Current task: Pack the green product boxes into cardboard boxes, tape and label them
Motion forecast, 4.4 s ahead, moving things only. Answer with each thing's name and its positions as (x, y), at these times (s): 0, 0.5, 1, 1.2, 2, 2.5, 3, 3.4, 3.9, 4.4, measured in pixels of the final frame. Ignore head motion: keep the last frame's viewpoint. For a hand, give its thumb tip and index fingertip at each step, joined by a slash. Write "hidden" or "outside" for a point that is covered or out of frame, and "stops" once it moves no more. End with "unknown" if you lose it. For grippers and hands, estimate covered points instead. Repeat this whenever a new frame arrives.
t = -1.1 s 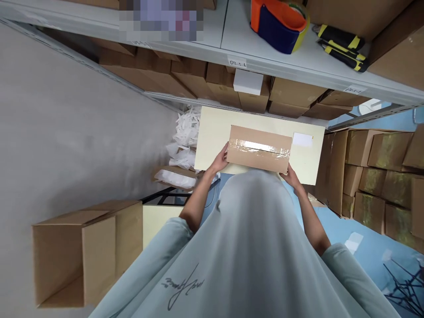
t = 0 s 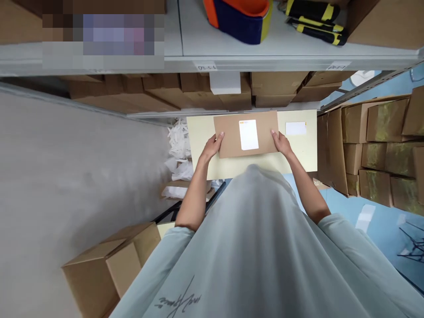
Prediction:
white shipping label: (295, 128) (295, 128) (291, 128) (290, 128) (296, 129) (312, 123) (310, 124) (315, 136) (317, 136) (288, 141)
left hand: (224, 133)/(225, 136) (295, 135)/(290, 127) (287, 131)/(285, 131) (283, 129)/(282, 131) (297, 121)/(296, 125) (298, 136)/(300, 124) (298, 138)/(299, 125) (300, 140)/(298, 127) (321, 132)/(318, 139) (286, 154)/(281, 149)
right hand: (270, 130)/(270, 131) (298, 131)/(295, 131) (299, 130)/(298, 128) (299, 129)/(297, 128) (288, 133)/(296, 121) (317, 119)/(312, 122) (317, 121)/(311, 127) (325, 135)/(318, 141) (308, 148)/(308, 138) (284, 157)/(282, 145)

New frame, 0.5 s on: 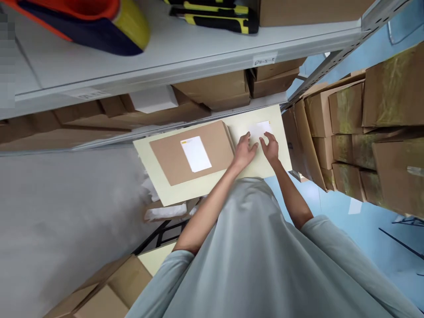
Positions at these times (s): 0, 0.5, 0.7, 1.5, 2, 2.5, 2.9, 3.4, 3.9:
white shipping label: (260, 131) (259, 129) (258, 129) (261, 131) (278, 121) (277, 122) (285, 134) (280, 140) (235, 161)
left hand: (256, 141)/(251, 132) (254, 134)/(252, 134) (250, 132)/(249, 134) (258, 124)/(259, 127) (267, 138)/(268, 123) (268, 139)/(268, 123) (270, 141)/(267, 125) (279, 138)/(282, 143) (228, 182)/(232, 169)
right hand: (261, 135)/(262, 133) (268, 130)/(268, 126) (267, 129)/(267, 126) (253, 138)/(260, 121) (281, 117)/(279, 119) (283, 118)/(280, 125) (295, 132)/(290, 138) (274, 153)/(272, 141) (235, 180)/(234, 163)

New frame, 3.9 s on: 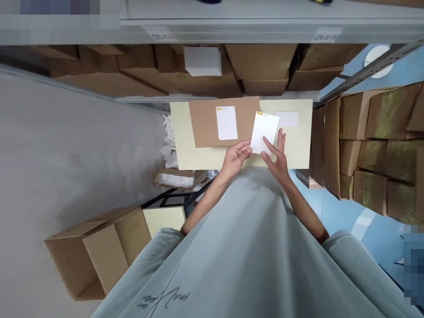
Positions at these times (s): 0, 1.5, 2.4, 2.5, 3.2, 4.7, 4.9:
white shipping label: (264, 133) (144, 139) (155, 152) (159, 153) (190, 160) (219, 129) (221, 134)
white label backing paper: hidden (145, 139) (161, 147) (165, 144) hidden hidden hidden
left hand: (256, 148)/(258, 142) (145, 159)/(154, 157) (154, 152)/(156, 153) (152, 146)/(153, 147) (105, 103)/(119, 114) (208, 133)/(209, 137) (209, 137)/(210, 140)
right hand: (259, 152)/(261, 138) (152, 158)/(167, 145) (154, 150)/(171, 155) (164, 152)/(177, 156) (195, 160)/(197, 162) (239, 133)/(239, 133) (235, 132)/(238, 135)

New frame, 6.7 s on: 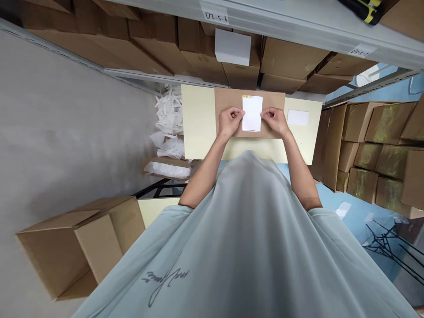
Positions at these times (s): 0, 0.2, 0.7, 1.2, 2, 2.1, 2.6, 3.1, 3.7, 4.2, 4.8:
left hand: (246, 112)/(242, 115) (246, 112)/(242, 115) (246, 113)/(242, 116) (246, 112)/(242, 116) (247, 116)/(242, 118) (247, 120)/(242, 118) (246, 118)/(242, 117) (246, 110)/(242, 115) (249, 110)/(253, 106) (254, 115)/(248, 99) (249, 124)/(246, 108)
right hand: (257, 113)/(262, 117) (257, 113)/(261, 117) (257, 114)/(261, 118) (258, 114)/(261, 118) (260, 116)/(261, 119) (260, 118)/(261, 119) (256, 119)/(260, 119) (257, 111)/(259, 118) (258, 109)/(256, 107) (252, 114)/(255, 100) (250, 113)/(251, 99)

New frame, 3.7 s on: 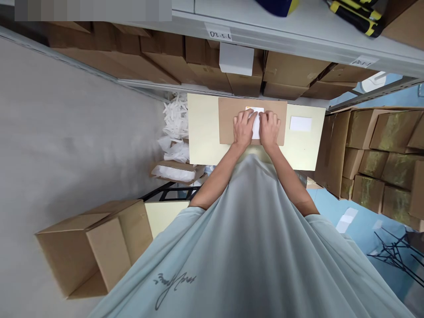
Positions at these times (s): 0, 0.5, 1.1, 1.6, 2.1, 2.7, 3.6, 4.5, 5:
taped cardboard box: (252, 122) (252, 122) (252, 122) (252, 122) (250, 130) (284, 205) (326, 243) (325, 191) (319, 188)
white shipping label: (254, 123) (254, 122) (254, 122) (254, 122) (253, 130) (300, 203) hidden hidden hidden
left hand: (252, 118)/(256, 114) (256, 123)/(251, 108) (252, 131)/(249, 116) (253, 132)/(250, 115) (216, 139)/(220, 132) (261, 193)/(260, 181) (316, 239)/(309, 233) (316, 193)/(315, 191) (313, 193)/(310, 190)
right hand: (260, 117)/(259, 114) (255, 122)/(258, 109) (252, 121)/(254, 107) (256, 145)/(258, 130) (277, 151)/(280, 137) (297, 236)/(302, 220) (340, 250)/(344, 246) (331, 191)/(333, 185) unknown

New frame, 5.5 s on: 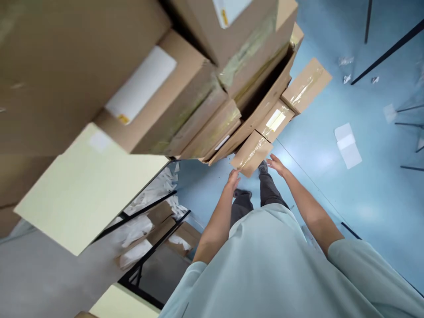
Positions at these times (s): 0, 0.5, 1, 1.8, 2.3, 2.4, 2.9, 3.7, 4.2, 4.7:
green product box: hidden hidden hidden (257, 268) (257, 268) (257, 268) (257, 268) (257, 268) (257, 266) (249, 285)
left hand: (242, 167)/(238, 166) (188, 223)/(187, 219) outside outside unknown
right hand: (265, 159)/(267, 153) (225, 201)/(229, 191) outside outside outside outside outside (262, 280)/(262, 276) (252, 269)/(251, 265) (245, 309)/(246, 298)

